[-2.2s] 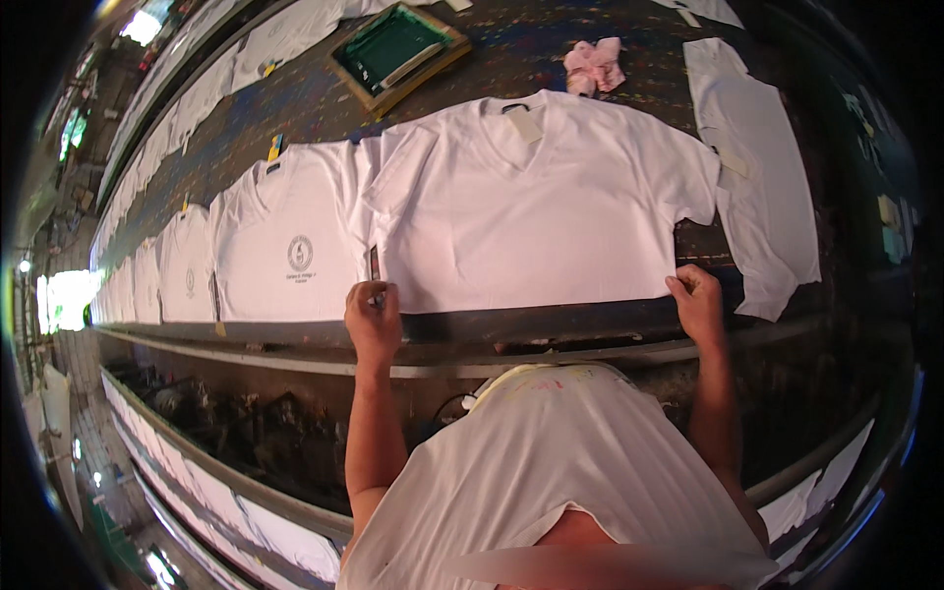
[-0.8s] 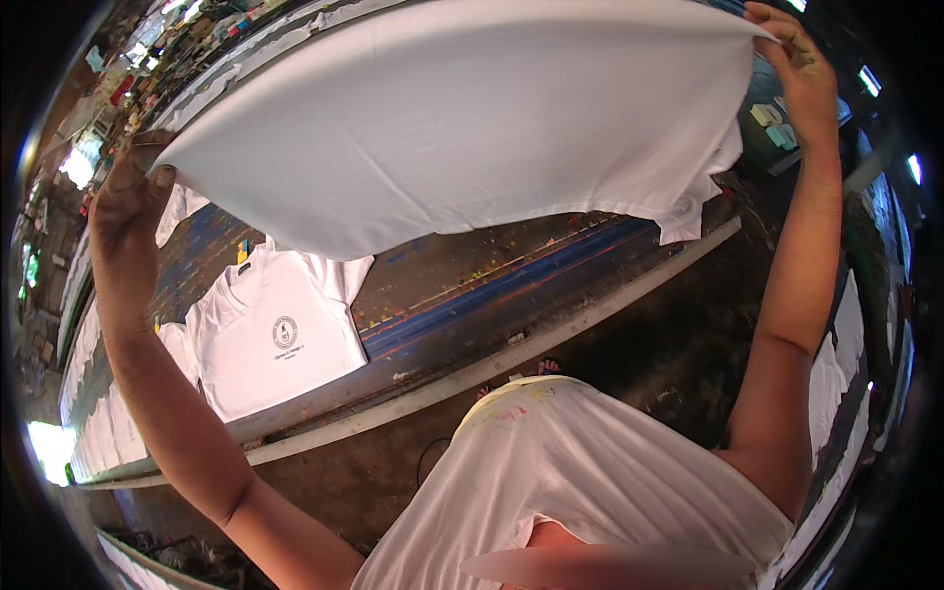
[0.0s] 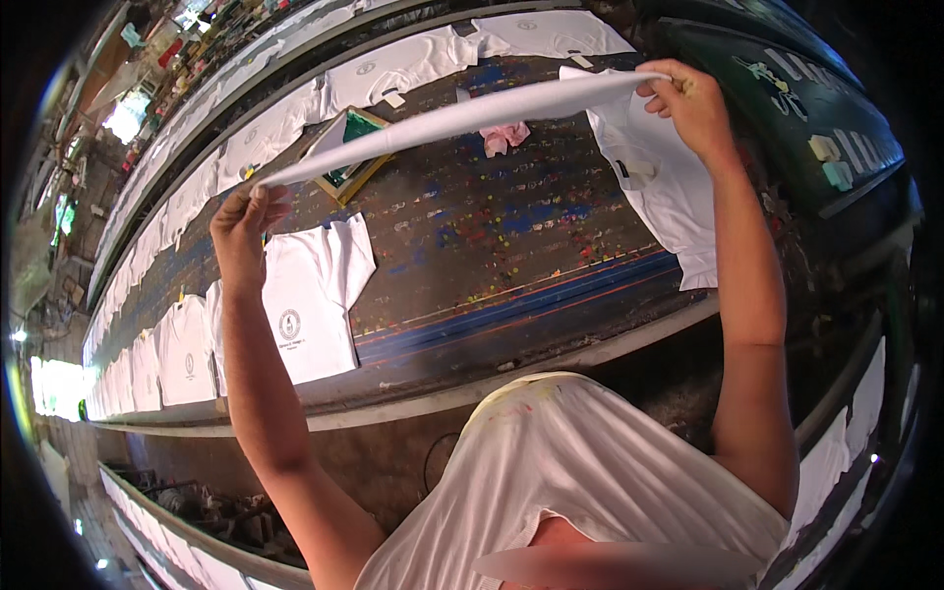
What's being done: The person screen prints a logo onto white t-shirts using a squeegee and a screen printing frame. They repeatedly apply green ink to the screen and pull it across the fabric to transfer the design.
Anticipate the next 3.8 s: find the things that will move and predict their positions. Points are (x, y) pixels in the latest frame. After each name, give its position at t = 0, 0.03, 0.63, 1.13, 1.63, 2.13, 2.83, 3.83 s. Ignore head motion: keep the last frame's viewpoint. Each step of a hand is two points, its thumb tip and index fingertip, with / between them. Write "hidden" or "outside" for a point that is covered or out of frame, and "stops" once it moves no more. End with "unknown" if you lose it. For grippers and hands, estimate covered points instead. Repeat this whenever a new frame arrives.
white V-neck t-shirt: (465, 118) (465, 128) (495, 239) (495, 259) (504, 229) (483, 222) stops
wooden screen printing frame with green mesh: (348, 152) (348, 152) (348, 152) (348, 152) (348, 152) (348, 152) (348, 152) (341, 129)
left hand: (259, 188)/(269, 181) (265, 197)/(274, 190) (360, 330)/(362, 329) (376, 356)/(376, 354) (520, 324)/(522, 274) (582, 237)/(558, 191) (381, 182)/(374, 163) (305, 160)/(287, 152)
right hand: (655, 79)/(636, 69) (653, 91)/(635, 80) (622, 265)/(622, 271) (622, 294)/(623, 293) (627, 289)/(629, 286) (659, 284)/(656, 275) (567, 223)/(565, 191) (572, 202)/(567, 186)

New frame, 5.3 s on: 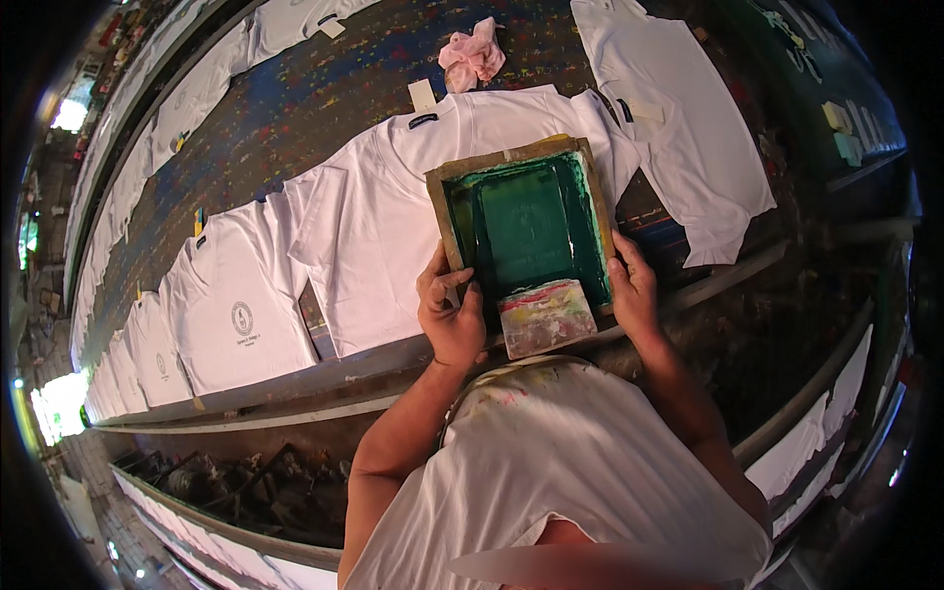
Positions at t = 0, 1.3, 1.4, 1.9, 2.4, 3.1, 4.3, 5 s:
paint-stained squeegee: (546, 319) (541, 317) (541, 317) (543, 315) (534, 298) (518, 178) (536, 286) (520, 222)
left hand: (473, 289)/(470, 274) (469, 282)/(462, 274) (468, 282)/(461, 274) (468, 279)/(461, 275) (456, 258)/(446, 206) (446, 235)/(465, 163) (439, 239)/(460, 163) (439, 240)/(428, 176)
right hand: (612, 259)/(609, 232) (604, 257)/(602, 228) (603, 257)/(601, 228) (581, 305)/(576, 280) (565, 306)/(541, 290) (546, 185)/(522, 174) (560, 292)/(534, 280) (556, 220)/(524, 212)

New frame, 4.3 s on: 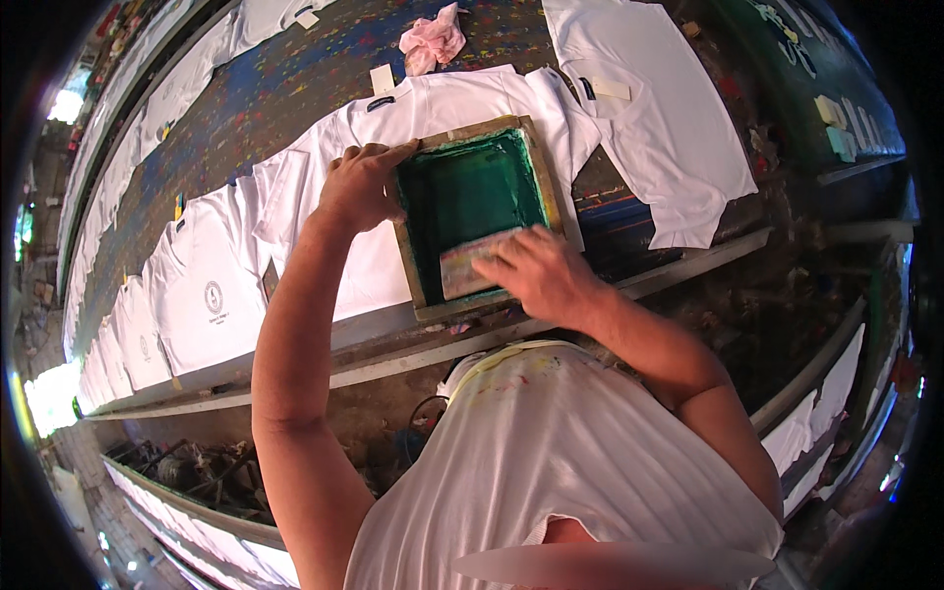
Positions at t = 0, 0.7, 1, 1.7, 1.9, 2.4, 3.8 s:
wooden screen printing frame with green mesh: (475, 215) (480, 219) (479, 217) (477, 206) (533, 196) (747, 205) (795, 156)
paint-stained squeegee: (484, 263) (470, 199) (482, 274) (495, 293) (545, 292) (742, 279) (807, 207)
left hand: (395, 218)/(416, 143) (396, 219)/(385, 156) (402, 221)/(384, 183) (415, 263)/(421, 237) (459, 252)/(460, 224) (721, 225)/(720, 217) (799, 177)/(798, 172)
right hand: (510, 270)/(482, 257) (507, 196)/(474, 188) (513, 284)/(485, 267) (568, 233)/(562, 207) (637, 225)/(627, 201) (790, 241)/(779, 219) (815, 172)/(806, 160)

